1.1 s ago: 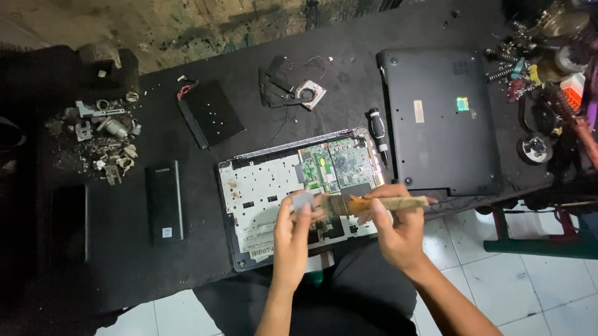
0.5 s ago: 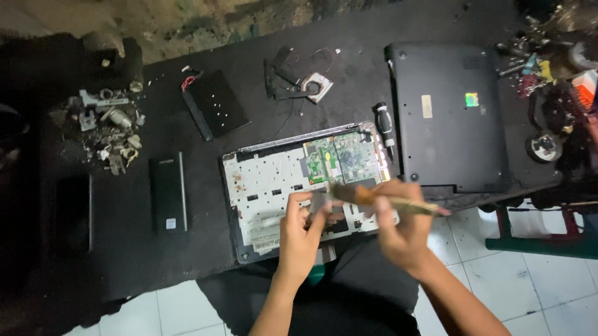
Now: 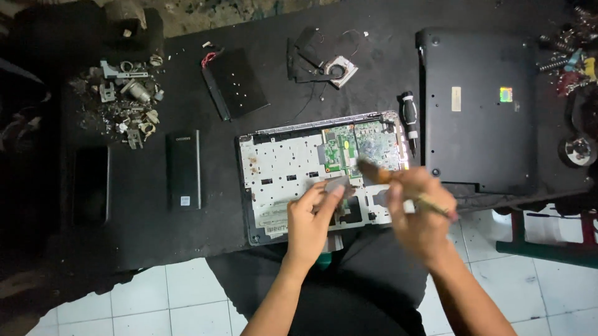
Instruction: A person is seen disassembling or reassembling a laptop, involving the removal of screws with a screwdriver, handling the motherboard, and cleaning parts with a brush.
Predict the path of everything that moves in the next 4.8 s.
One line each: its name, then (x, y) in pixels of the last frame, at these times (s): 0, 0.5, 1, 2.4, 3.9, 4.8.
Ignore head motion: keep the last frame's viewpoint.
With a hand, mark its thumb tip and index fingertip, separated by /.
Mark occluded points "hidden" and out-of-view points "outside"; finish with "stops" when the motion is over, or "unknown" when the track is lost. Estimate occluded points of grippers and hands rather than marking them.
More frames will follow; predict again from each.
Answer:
wooden-handled paint brush: (402, 187) (383, 197) (387, 195) (361, 229) (474, 136) (474, 135)
small silver heatsink: (337, 186) (334, 181) (333, 181) (307, 207) (322, 222) (378, 147)
left hand: (335, 187)/(343, 185) (324, 185)/(337, 166) (317, 191)/(335, 175) (301, 178)/(318, 195) (295, 184)/(364, 180) (356, 175)/(357, 160)
right hand: (392, 188)/(393, 181) (377, 192)/(379, 184) (372, 193)/(374, 185) (346, 224)/(345, 215) (466, 124)/(499, 120) (380, 145)/(379, 133)

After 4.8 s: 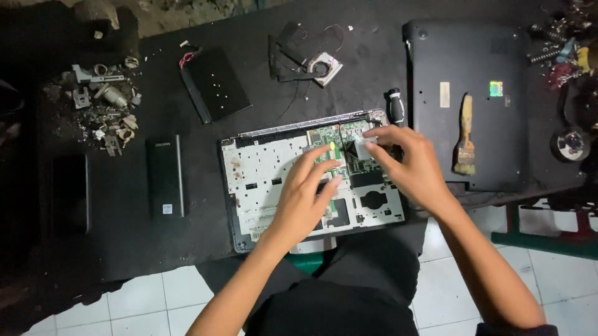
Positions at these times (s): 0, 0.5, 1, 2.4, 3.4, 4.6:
small silver heatsink: (364, 147) (354, 145) (352, 149) (351, 150) (350, 149) (335, 156)
black and white screwdriver: (397, 112) (397, 112) (397, 112) (397, 112) (397, 112) (313, 52)
left hand: (341, 178)/(342, 163) (353, 178)/(350, 152) (353, 178)/(350, 152) (352, 178)/(350, 152) (353, 179)/(350, 152) (338, 184)/(336, 157)
right hand: (366, 146)/(365, 133) (353, 145)/(356, 138) (356, 142)/(356, 137) (357, 140)/(355, 135) (359, 139)/(356, 133) (282, 59)/(292, 18)

